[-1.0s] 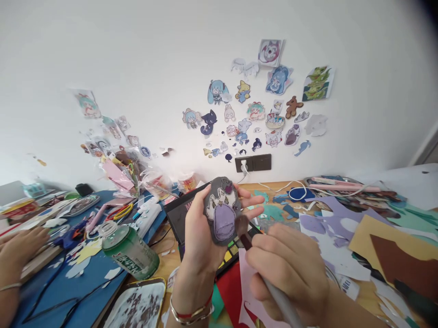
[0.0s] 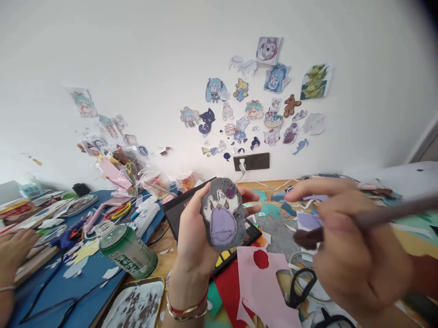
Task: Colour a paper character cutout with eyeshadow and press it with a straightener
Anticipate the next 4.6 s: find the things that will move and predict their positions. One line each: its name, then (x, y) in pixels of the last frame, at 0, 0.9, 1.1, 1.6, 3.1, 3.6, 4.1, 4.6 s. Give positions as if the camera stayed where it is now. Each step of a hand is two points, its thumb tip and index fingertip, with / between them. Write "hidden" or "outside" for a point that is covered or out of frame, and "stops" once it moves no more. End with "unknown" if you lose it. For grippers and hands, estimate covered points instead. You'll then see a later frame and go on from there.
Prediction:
grey and purple paper character cutout: (223, 213) (223, 217) (224, 216) (236, 217) (231, 216) (235, 216) (239, 219) (233, 213)
grey-handled makeup brush: (331, 213) (375, 141) (309, 164) (304, 180) (302, 163) (297, 203) (339, 161) (359, 177)
left hand: (215, 185)/(243, 192) (216, 185)/(243, 196) (215, 185)/(238, 189) (227, 185)/(246, 184) (218, 187)/(241, 186) (225, 188)/(238, 185) (228, 190)/(254, 192) (220, 183)/(248, 188)

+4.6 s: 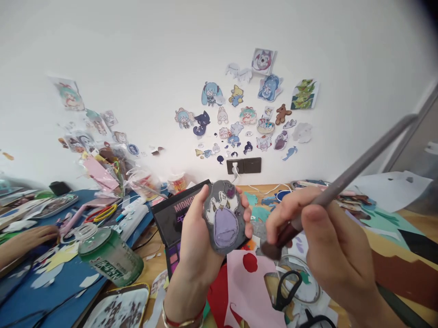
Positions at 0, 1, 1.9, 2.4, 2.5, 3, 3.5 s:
grey and purple paper character cutout: (224, 216) (217, 209) (212, 216) (218, 219) (218, 219) (218, 220) (222, 223)
grey-handled makeup brush: (339, 185) (260, 204) (262, 206) (273, 201) (269, 197) (281, 217) (273, 210)
left hand: (212, 186)/(239, 191) (213, 189)/(227, 184) (212, 185)/(226, 190) (211, 187)/(237, 199) (211, 187)/(238, 196) (211, 190)/(237, 196) (218, 190)/(247, 197)
right hand: (303, 204)/(289, 228) (248, 216)/(249, 230) (252, 218)/(264, 235) (258, 215)/(257, 233) (269, 211)/(275, 240) (288, 228)/(283, 248) (278, 226)/(264, 238)

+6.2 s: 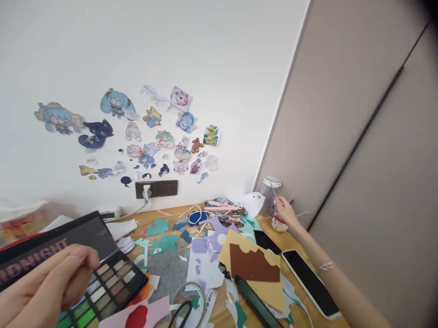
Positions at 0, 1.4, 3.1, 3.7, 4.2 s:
pink hair straightener: (222, 205) (222, 205) (227, 194) (227, 196) (236, 178)
right hand: (272, 202)/(274, 201) (273, 191)/(271, 190) (228, 198)/(227, 197) (226, 201)/(227, 199) (219, 192)/(222, 192)

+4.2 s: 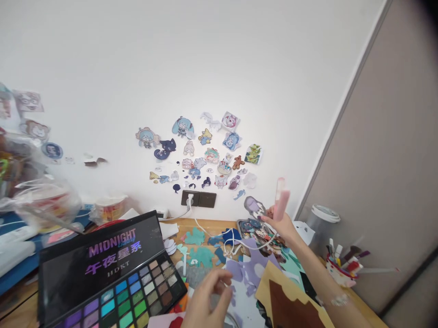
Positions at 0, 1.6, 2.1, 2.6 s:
grey and purple paper character cutout: (255, 207) (205, 282) (206, 285) (205, 272)
pink hair straightener: (280, 202) hidden (240, 269) (244, 283)
left hand: (230, 287)/(234, 279) (205, 296)/(211, 286) (208, 298)/(208, 283) (206, 280)/(212, 265)

